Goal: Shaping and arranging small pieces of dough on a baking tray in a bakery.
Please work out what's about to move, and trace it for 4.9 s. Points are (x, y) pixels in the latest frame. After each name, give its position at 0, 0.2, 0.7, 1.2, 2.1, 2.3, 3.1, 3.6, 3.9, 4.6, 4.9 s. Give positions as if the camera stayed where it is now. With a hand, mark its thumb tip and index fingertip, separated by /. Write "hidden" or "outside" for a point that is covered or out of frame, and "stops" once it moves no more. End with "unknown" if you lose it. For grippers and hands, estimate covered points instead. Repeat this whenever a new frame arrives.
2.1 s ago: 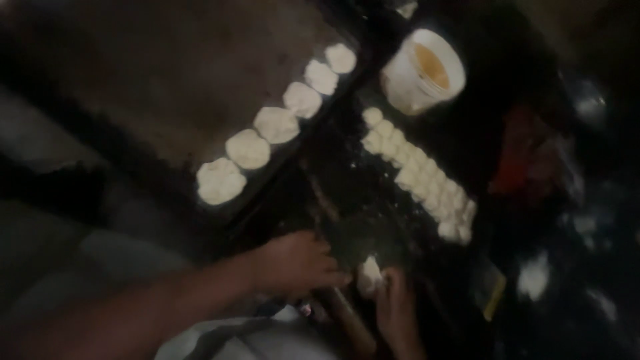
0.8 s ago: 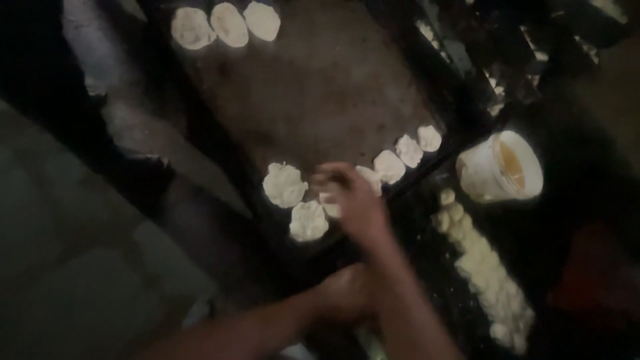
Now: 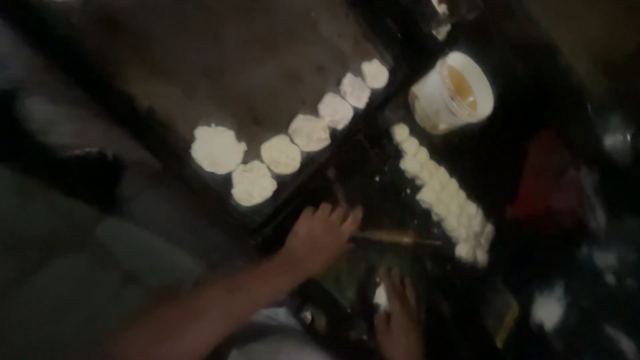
wooden rolling pin: (378, 236) (380, 239) (383, 291) (364, 316) (339, 290) (340, 290) (347, 292) (351, 294) (397, 241) (390, 234) (399, 232)
dough piece: (383, 296) (384, 297) (380, 309) (383, 292) (279, 103) (219, 127) (260, 126) stops
left hand: (346, 245)/(358, 209) (347, 250)/(357, 210) (371, 289)/(381, 253) (328, 299)/(369, 285) (339, 262)/(362, 247) (348, 254)/(358, 241) (333, 279)/(358, 255) (342, 258)/(364, 244) (353, 239)/(369, 215) (354, 244)/(362, 211) (352, 236)/(368, 212)
right hand: (383, 315)/(387, 272) (385, 315)/(400, 280) (441, 314)/(446, 309) (394, 303)/(401, 285) (295, 146)/(286, 137) (254, 152)/(240, 141) (284, 88)/(274, 84) (381, 149)/(374, 137) (494, 264)/(490, 258) (409, 342)/(404, 330) (431, 260)/(429, 254)

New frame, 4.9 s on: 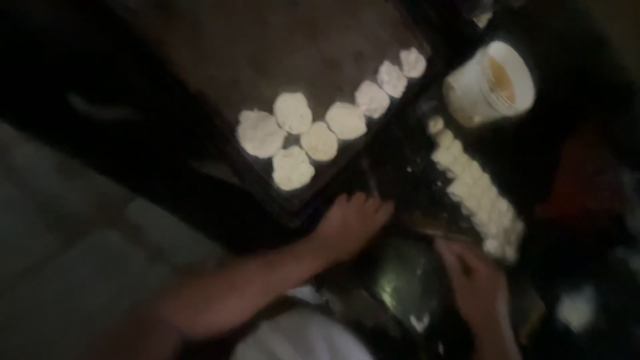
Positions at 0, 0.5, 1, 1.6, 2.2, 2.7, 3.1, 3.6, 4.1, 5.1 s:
wooden rolling pin: (415, 225) (408, 217) (402, 216) (397, 218) (393, 219) (406, 228) (400, 216) (400, 223) (417, 258) (377, 275)
dough piece: hidden hidden hidden hidden hidden (453, 185) (476, 265) (407, 274) (399, 275) (394, 211)
left hand: (366, 226)/(385, 202) (365, 226)/(381, 196) (370, 228)/(378, 195) (365, 229)/(377, 210) (364, 223)/(371, 208) (359, 233)/(381, 204) (363, 229)/(374, 193) (363, 233)/(377, 194) (407, 258)/(421, 222) (356, 254)/(386, 238)
right hand: (445, 256)/(443, 249) (434, 331)/(430, 320) (447, 355)/(447, 346) (333, 143)/(335, 133) (357, 144)/(342, 129) (450, 188)/(454, 171) (470, 265)/(485, 249) (389, 293)/(399, 271) (460, 295)/(458, 287) (415, 206)/(415, 199)

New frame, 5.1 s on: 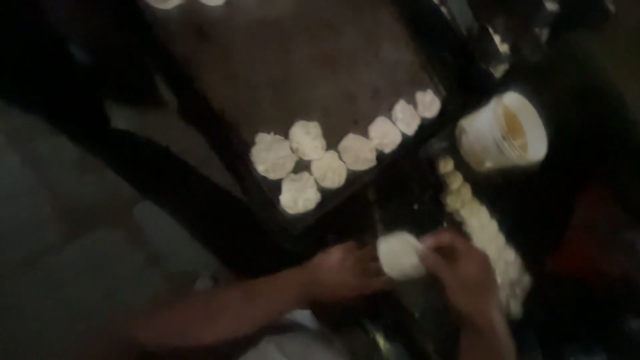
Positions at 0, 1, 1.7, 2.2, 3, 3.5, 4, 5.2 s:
wooden rolling pin: (378, 318) hidden (383, 301) (400, 264) (394, 324) (370, 349) hidden (381, 310)
dough piece: (401, 255) (322, 122) stops
dough piece: hidden hidden (473, 262) (423, 323) (423, 323) (409, 326) (369, 176) (347, 107)
left hand: (359, 293)/(390, 281) (351, 290)/(376, 273) (350, 301)/(373, 263) (370, 272)/(379, 235) (385, 320)/(411, 283) (330, 335)/(370, 322) (347, 289)/(371, 275) (343, 304)/(373, 277)
right hand: (422, 252)/(422, 245) (397, 116)/(378, 120) (471, 267)/(480, 256) (419, 345)/(438, 315) outside (402, 327)/(411, 322) (396, 176)/(400, 166) (459, 283)/(469, 271)

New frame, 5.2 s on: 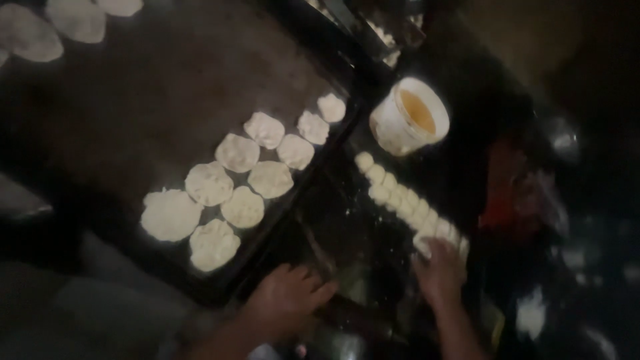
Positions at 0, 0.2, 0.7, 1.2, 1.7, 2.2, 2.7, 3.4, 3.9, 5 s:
wooden rolling pin: (350, 315) (352, 312) (351, 274) (370, 315) (370, 338) (352, 340) hidden hidden (340, 311) (344, 259)
dough piece: (424, 245) (428, 241) (385, 331) (385, 331) (385, 331) (378, 307) (284, 160) (269, 96) (272, 103) (272, 103)
left hand: (312, 324)/(334, 285) (312, 320)/(329, 278) (322, 292)/(323, 248) (334, 325)/(354, 275) (332, 332)/(370, 290) (318, 330)/(344, 313) (306, 293)/(326, 270) (306, 303)/(321, 278) (299, 315)/(319, 280) (317, 281)/(317, 240)
right hand: (416, 257)/(422, 244) (429, 246)/(433, 234) (384, 341)/(391, 302) (408, 350)/(406, 344) (429, 349)/(429, 338) (394, 315)/(399, 305) (331, 151)/(330, 140) (265, 112)/(273, 89) (376, 244)/(375, 242) (370, 352)/(377, 324)

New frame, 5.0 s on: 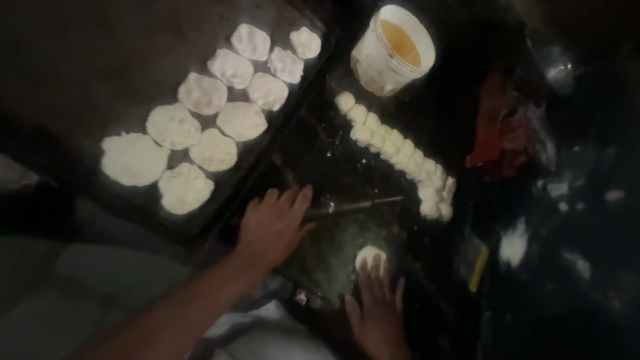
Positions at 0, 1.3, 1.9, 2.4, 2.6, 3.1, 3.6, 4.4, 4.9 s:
wooden rolling pin: (338, 207) (330, 273) (330, 262) (330, 253) (334, 256) (337, 213) (351, 249) (345, 289) hidden
dough piece: (371, 261) (378, 259) outside (269, 14) stops
dough piece: hidden hidden hidden hidden (424, 214) (369, 264) (358, 274) (367, 259) (347, 198)
left hand: (312, 230)/(309, 189) (290, 283)/(324, 249) (298, 256)/(307, 235) (287, 257)/(304, 231) (292, 267)/(309, 229) (308, 230)/(305, 192) (314, 258)/(332, 214) (310, 282)/(344, 265) (299, 255)/(329, 230)
right hand: (367, 293)/(374, 267) (390, 250)/(393, 251) (287, 25)/(289, 23) (390, 211)/(387, 205) (421, 224)/(425, 211) (378, 274)/(387, 240) (395, 286)/(398, 270) (376, 255)/(382, 246) (368, 203)/(368, 193)

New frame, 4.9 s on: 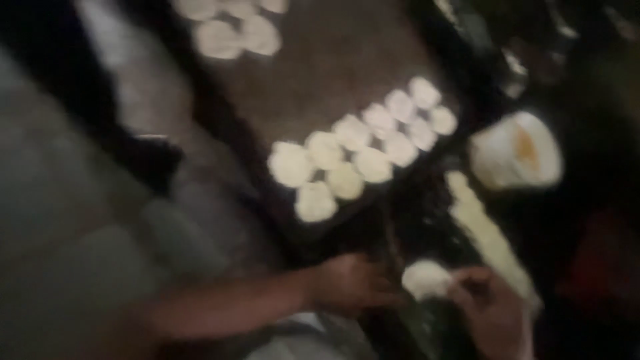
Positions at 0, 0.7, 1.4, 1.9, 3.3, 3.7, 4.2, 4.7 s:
wooden rolling pin: hidden hidden (382, 324) (395, 298) outside hidden hidden hidden
dough piece: (427, 280) (253, 121) stops
dough piece: hidden hidden (482, 324) (430, 359) (415, 339) (437, 337) (299, 102) (291, 120)
left hand: (361, 313)/(400, 303) (376, 285)/(391, 276) (340, 318)/(376, 289) (361, 305)/(384, 266) (367, 344)/(395, 335) (358, 320)/(386, 313) (359, 310)/(395, 290) (350, 315)/(372, 300)
right hand: (446, 294)/(449, 284) (277, 112)/(263, 100) (459, 316)/(466, 308) outside/(452, 357) (427, 342)/(435, 331) (451, 327)/(452, 323) (314, 134)/(302, 124) (448, 280)/(444, 274)

